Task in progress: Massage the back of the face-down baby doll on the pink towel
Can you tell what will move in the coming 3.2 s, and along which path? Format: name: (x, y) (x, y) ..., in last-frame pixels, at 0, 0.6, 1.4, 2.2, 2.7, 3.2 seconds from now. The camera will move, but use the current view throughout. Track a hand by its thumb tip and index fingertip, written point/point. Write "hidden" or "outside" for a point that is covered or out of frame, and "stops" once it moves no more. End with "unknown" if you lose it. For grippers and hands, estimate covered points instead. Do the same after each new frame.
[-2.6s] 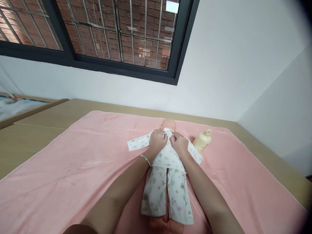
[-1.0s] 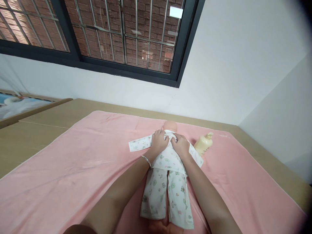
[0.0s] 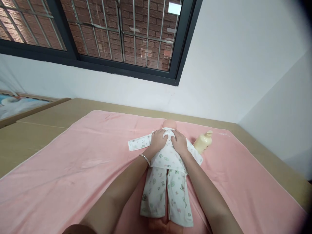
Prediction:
left hand: (166, 135)/(167, 131) (164, 132)/(166, 127) (164, 132)/(166, 127) (184, 154)/(183, 142) (198, 133)/(206, 136) (187, 133)/(199, 135)
right hand: (173, 136)/(171, 130) (172, 135)/(171, 128) (170, 135)/(171, 127) (219, 136)/(219, 128) (212, 136)/(206, 130) (191, 130)/(190, 123)

